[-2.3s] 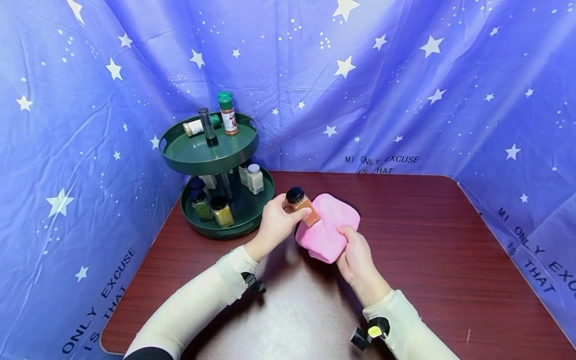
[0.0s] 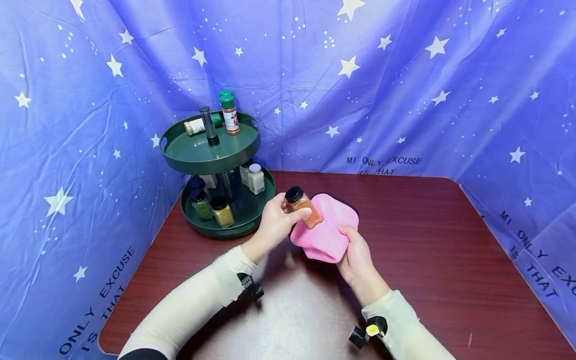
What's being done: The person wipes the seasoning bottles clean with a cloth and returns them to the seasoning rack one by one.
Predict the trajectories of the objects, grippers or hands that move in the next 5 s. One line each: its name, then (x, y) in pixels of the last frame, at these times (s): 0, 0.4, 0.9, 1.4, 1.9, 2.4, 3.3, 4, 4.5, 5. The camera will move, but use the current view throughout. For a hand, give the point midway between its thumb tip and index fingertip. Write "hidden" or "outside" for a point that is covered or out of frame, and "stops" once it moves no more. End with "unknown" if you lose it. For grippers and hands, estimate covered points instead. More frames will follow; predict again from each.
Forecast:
black-capped orange spice bottle: (304, 207) (302, 212) (291, 208) (272, 196) (260, 189) (256, 191) (253, 198) stops
pink cloth with dark edging: (327, 228) (331, 230) (339, 228) (339, 230) (340, 232) (340, 233) (341, 233) (351, 232) (361, 228) (372, 225)
left hand: (313, 206) (311, 210) (300, 207) (281, 193) (270, 188) (265, 187) (261, 195) (263, 197) (262, 198) (262, 192)
right hand: (345, 225) (350, 226) (358, 225) (358, 226) (359, 229) (359, 230) (360, 231) (368, 231) (378, 229) (384, 228)

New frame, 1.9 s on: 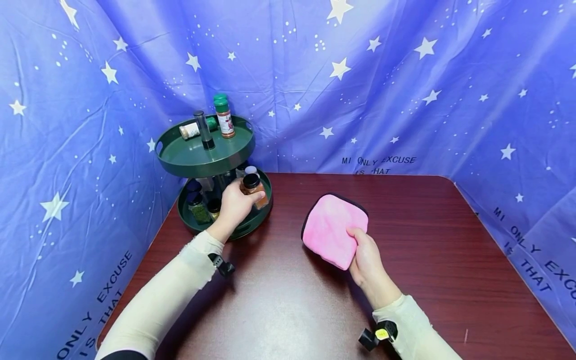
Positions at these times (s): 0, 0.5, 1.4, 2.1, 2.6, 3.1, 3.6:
black-capped orange spice bottle: (256, 191) (252, 193) (249, 200) (250, 202) (250, 203) (249, 203) hidden
pink cloth with dark edging: (335, 231) (335, 233) (336, 233) (346, 231) (356, 227) (366, 224) hidden
left hand: (265, 189) (260, 189) (257, 197) (258, 199) (258, 200) (257, 194) unknown
right hand: (354, 228) (354, 229) (355, 230) (362, 230) (372, 227) (378, 227) unknown

